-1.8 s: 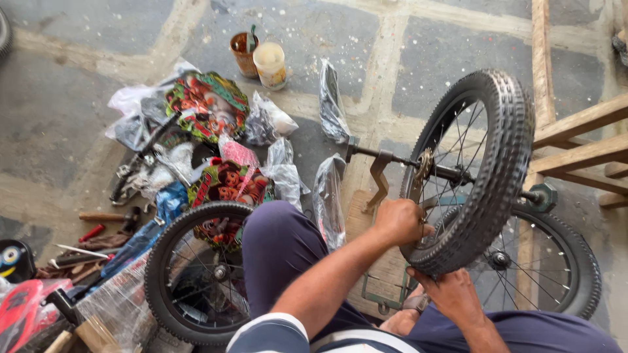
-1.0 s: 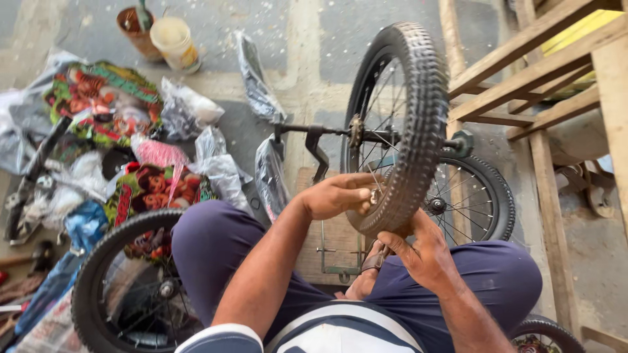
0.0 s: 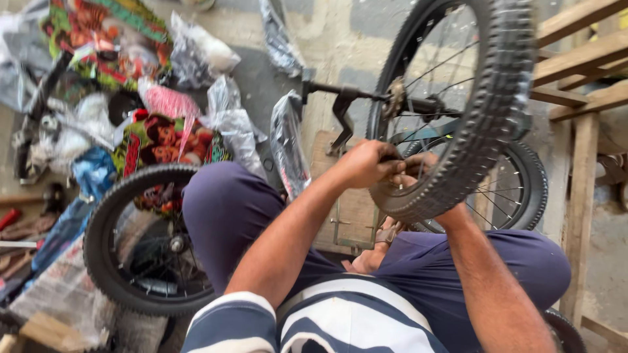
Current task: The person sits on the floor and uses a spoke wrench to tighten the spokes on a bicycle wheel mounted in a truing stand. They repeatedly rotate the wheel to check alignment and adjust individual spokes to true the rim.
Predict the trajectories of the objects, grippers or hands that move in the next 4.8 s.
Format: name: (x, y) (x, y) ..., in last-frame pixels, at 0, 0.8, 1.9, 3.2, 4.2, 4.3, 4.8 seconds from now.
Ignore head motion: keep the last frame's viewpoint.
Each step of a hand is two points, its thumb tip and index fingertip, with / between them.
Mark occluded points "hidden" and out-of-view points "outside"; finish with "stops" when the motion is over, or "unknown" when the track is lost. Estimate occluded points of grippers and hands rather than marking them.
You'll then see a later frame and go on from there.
black bicycle wheel with knobby tire and sprocket: (451, 103) (465, 105) (443, 107) (449, 102) (445, 102) (442, 101) (431, 106)
small round metal spoke wrench: (400, 176) (407, 161) hidden (392, 168) hidden hidden hidden
left hand: (402, 166)/(398, 160) (405, 158)/(408, 151) (403, 175)/(415, 168) (393, 178)/(395, 159) (396, 160)/(389, 141) stops
right hand: (400, 178)/(404, 165) (408, 170)/(413, 160) (402, 226)/(408, 209) (401, 172)/(395, 158) (392, 172)/(389, 168) (389, 171)/(388, 169) (381, 172)/(383, 172)

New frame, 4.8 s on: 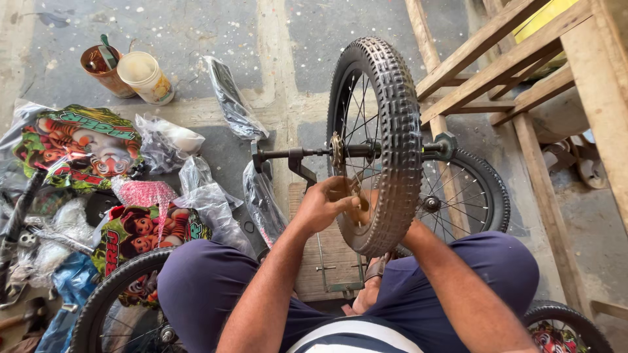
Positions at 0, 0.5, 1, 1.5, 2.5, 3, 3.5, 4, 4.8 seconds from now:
black bicycle wheel with knobby tire and sprocket: (375, 147) (389, 139) (395, 135) (397, 135) (394, 139) (391, 137) (394, 137) (391, 130) (380, 145)
left hand: (358, 202)/(352, 185) (355, 197)/(350, 187) (349, 186)/(335, 162) (348, 190)/(344, 173) (351, 195)/(341, 178) (351, 193)/(341, 178) (351, 192)/(341, 175) (318, 185)/(306, 183) (332, 173)/(314, 172)
right hand: (349, 216)/(353, 214) (369, 198)/(363, 187) (359, 198)/(362, 183) (354, 202)/(356, 186) (348, 202)/(361, 198) (353, 194)/(355, 186) (349, 200)/(354, 189) (359, 183)/(362, 177) (453, 217)/(436, 197)

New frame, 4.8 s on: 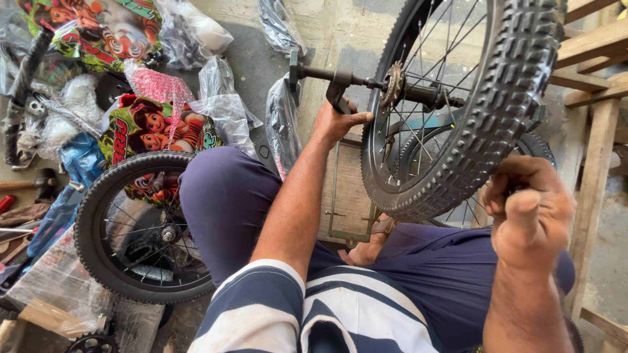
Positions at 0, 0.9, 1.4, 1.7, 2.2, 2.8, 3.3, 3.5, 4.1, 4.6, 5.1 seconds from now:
right hand: (525, 202)/(501, 174) (427, 194)/(432, 186) (475, 176)/(474, 136) (376, 215)/(379, 205) (376, 213)/(381, 204) (377, 215)/(383, 206) (380, 218)/(383, 209) (380, 218)/(385, 208) (398, 207)/(394, 198) (410, 206)/(444, 172) (372, 212)/(377, 205)

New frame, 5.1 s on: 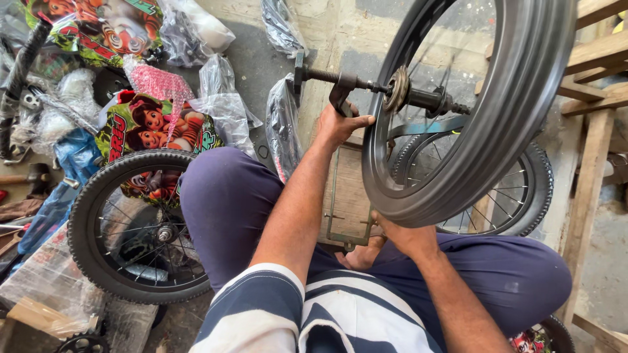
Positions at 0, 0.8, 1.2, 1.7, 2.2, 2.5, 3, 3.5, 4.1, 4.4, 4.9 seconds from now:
right hand: (374, 213)/(379, 206) (371, 215)/(379, 211) (369, 216)/(380, 212) (387, 214)/(387, 205) (455, 177)/(448, 169) (509, 179)/(484, 177) (505, 199)/(498, 151) (416, 220)/(441, 196) (372, 223)/(382, 216) (368, 224)/(382, 216) (367, 223)/(381, 216)

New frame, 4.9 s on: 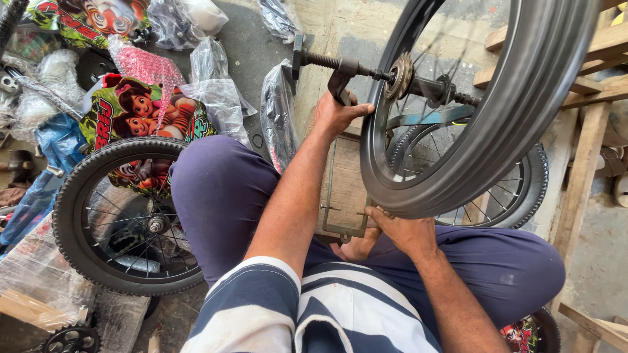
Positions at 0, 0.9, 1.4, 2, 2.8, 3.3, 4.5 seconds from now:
left hand: (372, 110)/(352, 107) (372, 110)/(352, 109) (372, 111)/(352, 108) (372, 109)/(352, 107) (372, 109)/(352, 104) (368, 136)/(364, 123) (420, 141)/(419, 133)
right hand: (365, 213)/(380, 206) (366, 212)/(380, 206) (366, 211)/(379, 207) (366, 209)/(379, 204) (373, 207)/(381, 197) (411, 179)/(408, 166) (416, 153)/(413, 150)

